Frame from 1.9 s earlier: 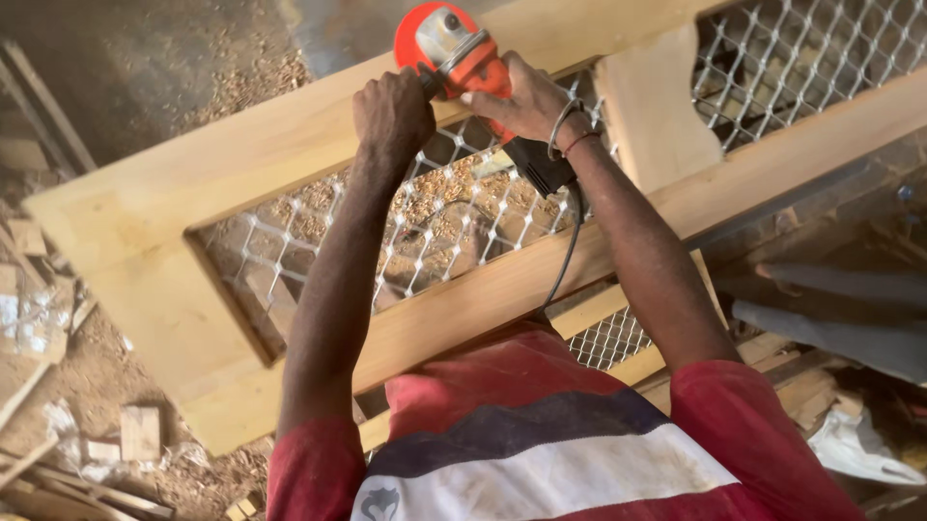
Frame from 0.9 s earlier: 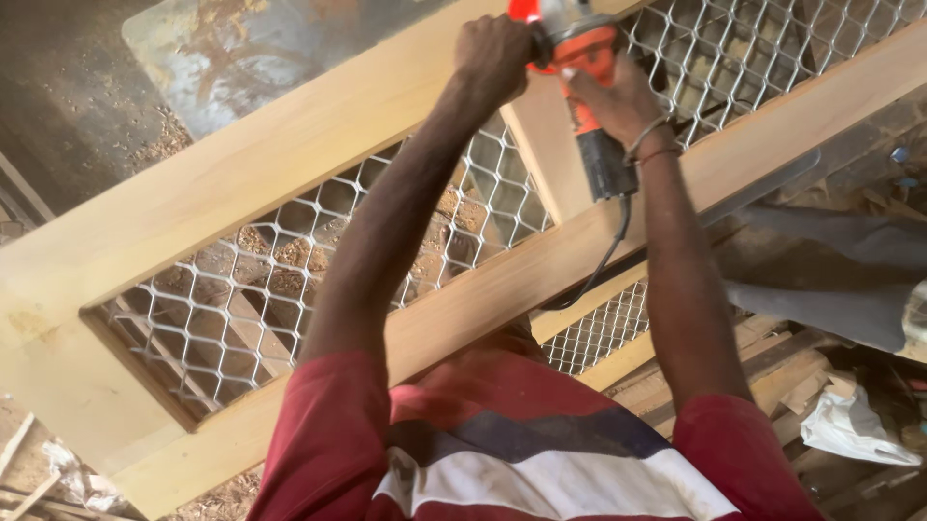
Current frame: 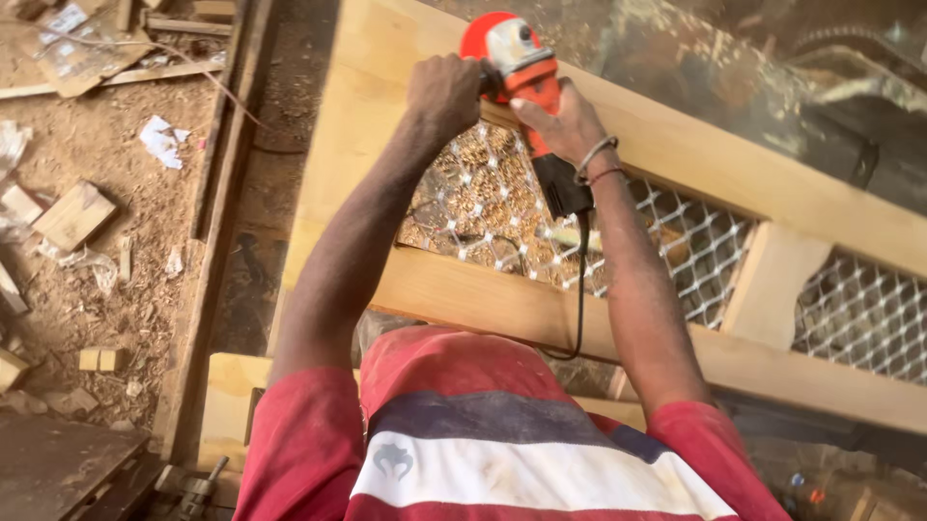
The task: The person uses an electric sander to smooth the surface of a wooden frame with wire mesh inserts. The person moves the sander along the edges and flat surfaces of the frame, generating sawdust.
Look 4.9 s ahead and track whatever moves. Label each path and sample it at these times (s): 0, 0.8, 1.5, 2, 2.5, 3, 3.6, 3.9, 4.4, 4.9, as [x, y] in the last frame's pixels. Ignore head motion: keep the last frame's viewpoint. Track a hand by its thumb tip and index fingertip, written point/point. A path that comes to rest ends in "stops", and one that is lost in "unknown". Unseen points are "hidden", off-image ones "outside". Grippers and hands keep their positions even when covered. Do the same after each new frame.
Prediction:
orange electric disc sander: [530, 93] [405, 64] [436, 66] [296, 112] [314, 138] [253, 347] [357, 154] [288, 207] [284, 330] [345, 170]
left hand: [460, 91]/[466, 88] [345, 85]/[346, 83] [376, 77]/[380, 75] [253, 150]/[250, 142] [268, 169]/[278, 159] [244, 385]/[229, 397] [312, 177]/[307, 177] [257, 243]/[252, 240] [281, 375]/[266, 370] [306, 195]/[294, 190]
right hand: [514, 104]/[535, 87] [386, 82]/[420, 57] [411, 82]/[448, 59] [287, 136]/[316, 96] [301, 161]/[338, 127] [252, 382]/[281, 328] [346, 182]/[379, 144] [282, 241]/[308, 189] [283, 371]/[309, 313] [339, 197]/[373, 156]

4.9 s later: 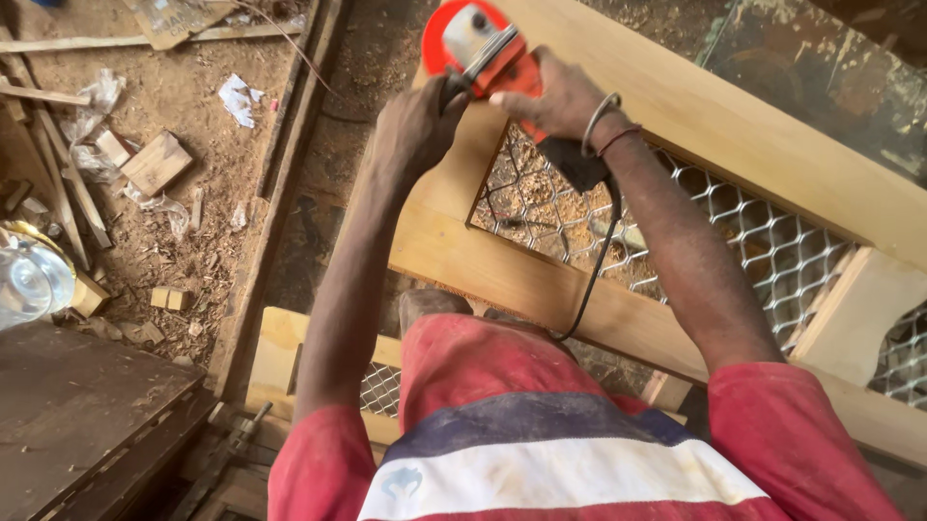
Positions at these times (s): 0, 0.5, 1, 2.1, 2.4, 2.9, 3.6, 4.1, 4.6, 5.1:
orange electric disc sander: [505, 78] [477, 117] [359, 244] [463, 79] [535, 64] [704, 165] [837, 283] [769, 350] [781, 305] [699, 393]
left hand: [463, 96]/[445, 92] [436, 141]/[424, 135] [333, 278]/[319, 265] [414, 86]/[399, 77] [488, 61]/[476, 43] [677, 145]/[661, 126] [814, 247]/[790, 226] [746, 318]/[735, 298] [759, 276]/[737, 253] [674, 369]/[661, 343]
right hand: [497, 105]/[527, 72] [465, 149]/[493, 100] [347, 280]/[372, 217] [444, 101]/[481, 78] [509, 89]/[554, 79] [683, 178]/[703, 164] [837, 285]/[831, 275] [764, 356]/[770, 340] [770, 307]/[788, 300] [694, 406]/[702, 386]

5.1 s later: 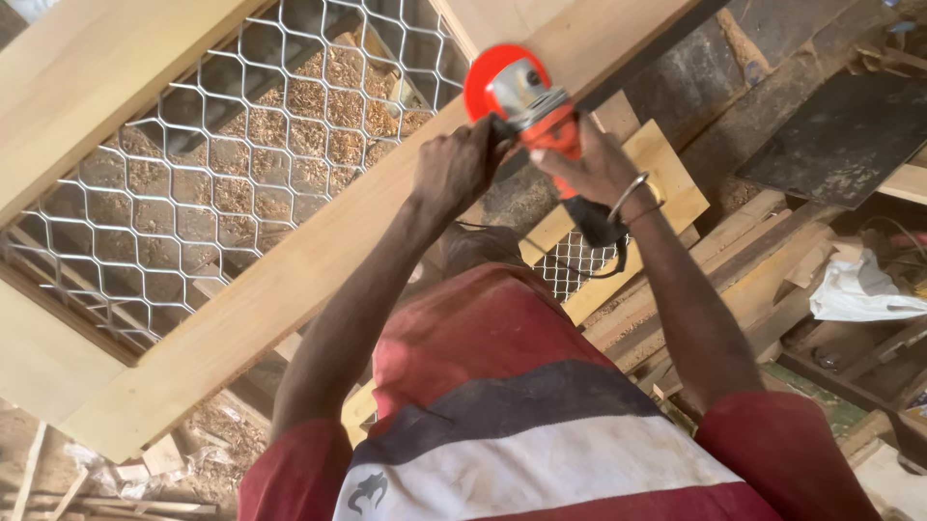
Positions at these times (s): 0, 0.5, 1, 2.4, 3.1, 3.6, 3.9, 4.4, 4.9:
orange electric disc sander: [547, 133] [452, 174] [665, 99] [891, 122] [897, 176] [805, 222] [798, 254] [840, 258] [883, 204]
long wooden frame with wire mesh: [492, 22] [492, 22] [492, 22] [519, 18] [589, 114] [419, 147] [335, 72] [381, 15] [420, 68]
left hand: [507, 143]/[483, 133] [421, 203]/[398, 193] [588, 124]/[555, 84] [516, 163]/[523, 112] [542, 257]/[520, 199] [312, 244]/[296, 173] [223, 10]/outside outside outside
right hand: [538, 155]/[553, 121] [454, 207]/[471, 157] [658, 125]/[659, 100] [910, 139]/[859, 108] [908, 198]/[857, 168] [809, 250]/[800, 208] [806, 253]/[784, 229] [852, 256]/[809, 240] [888, 224]/[845, 201]

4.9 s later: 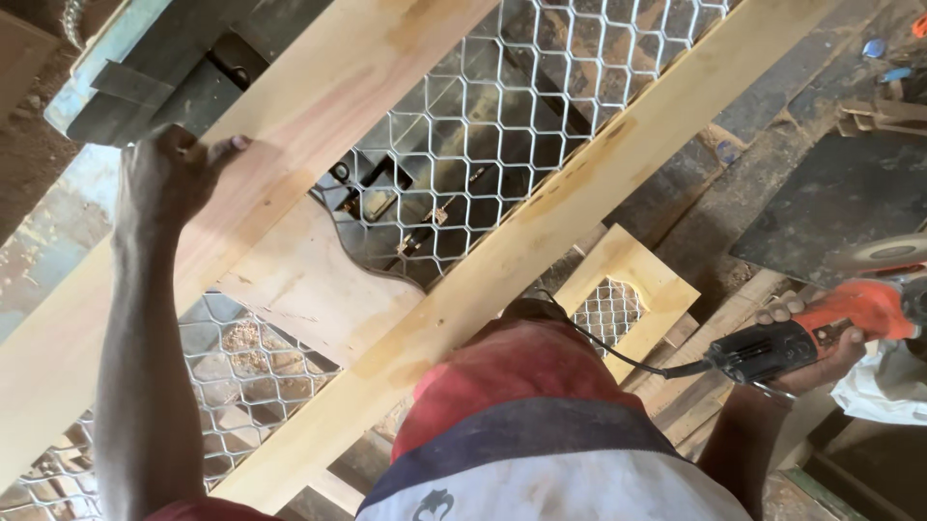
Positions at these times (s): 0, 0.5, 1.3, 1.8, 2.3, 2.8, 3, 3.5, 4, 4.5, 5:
orange electric disc sander: [847, 316] [832, 301] [829, 311] [759, 300] [524, 381] outside outside outside outside [301, 503] [299, 478]
long wooden frame with wire mesh: [319, 282] [335, 241] [333, 251] [404, 415] stops
left hand: [240, 149]/[200, 169] [280, 122]/[234, 142] [203, 100]/[195, 137] [305, 390]/[315, 389] outside outside outside outside outside outside outside/[269, 520]
right hand: [857, 338]/[809, 311] [840, 323]/[804, 296] [839, 332]/[792, 304] [756, 324]/[734, 287] [530, 420]/[516, 376] outside/[342, 510] outside/[323, 514] outside outside outside/[311, 475] [292, 508]/[314, 447]

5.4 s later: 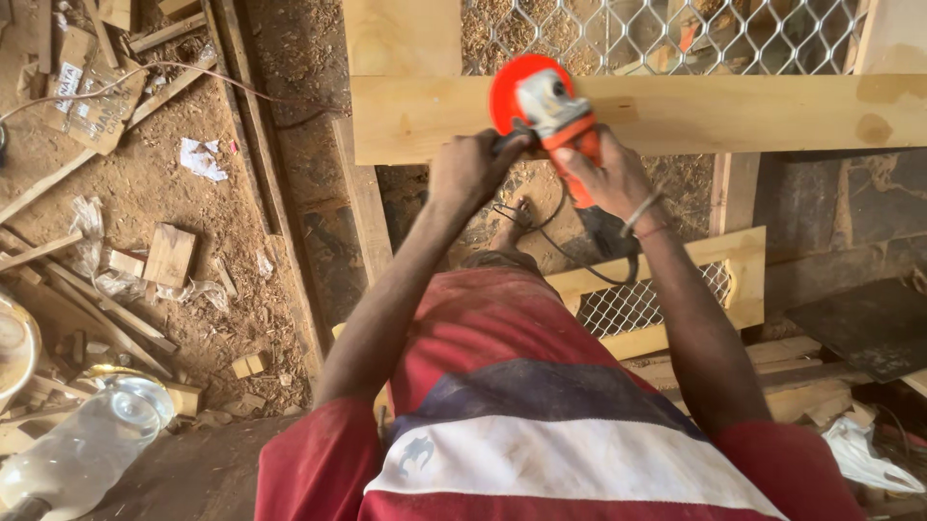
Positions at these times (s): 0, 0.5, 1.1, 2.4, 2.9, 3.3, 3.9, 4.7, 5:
orange electric disc sander: [571, 145] [457, 151] [515, 159] [532, 173] [634, 163] [722, 161] [737, 151] [433, 84] [526, 97]
left hand: [526, 140]/[501, 158] [415, 162]/[398, 173] [471, 162]/[455, 172] [490, 185]/[468, 187] [594, 167]/[564, 167] [678, 158]/[639, 163] [701, 138]/[658, 144] [391, 100]/[372, 118] [483, 105]/[458, 118]
right hand: [564, 155]/[579, 136] [452, 166]/[470, 144] [509, 168]/[524, 146] [527, 190]/[540, 163] [632, 175]/[637, 157] [724, 170]/[719, 152] [743, 150]/[737, 139] [429, 100]/[453, 77] [522, 115]/[541, 103]

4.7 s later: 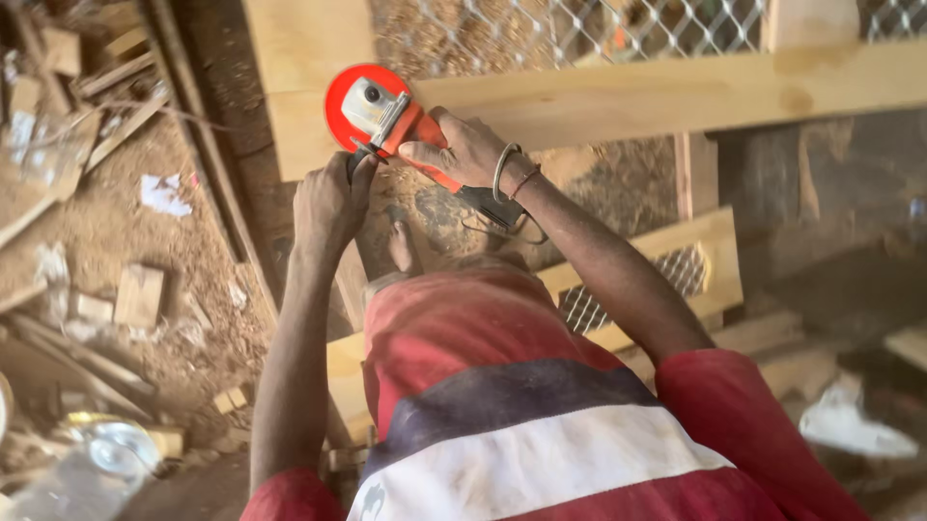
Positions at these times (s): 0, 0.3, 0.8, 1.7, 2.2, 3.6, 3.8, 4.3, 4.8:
orange electric disc sander: [410, 135] [501, 134] [601, 130] [740, 127] [825, 120] [561, 176] [649, 173] [726, 173] [772, 153]
left hand: [372, 157]/[355, 174] [461, 149]/[439, 162] [559, 140]/[530, 144] [696, 127]/[657, 136] [784, 102]/[742, 112] [523, 193]/[506, 181] [609, 186]/[593, 176] [681, 180]/[663, 171] [731, 157]/[705, 153]
right hand: [409, 152]/[428, 123] [501, 154]/[516, 136] [599, 149]/[606, 123] [742, 138]/[741, 121] [842, 112]/[830, 103] [559, 195]/[569, 171] [645, 193]/[645, 161] [721, 190]/[718, 161] [774, 160]/[767, 148]

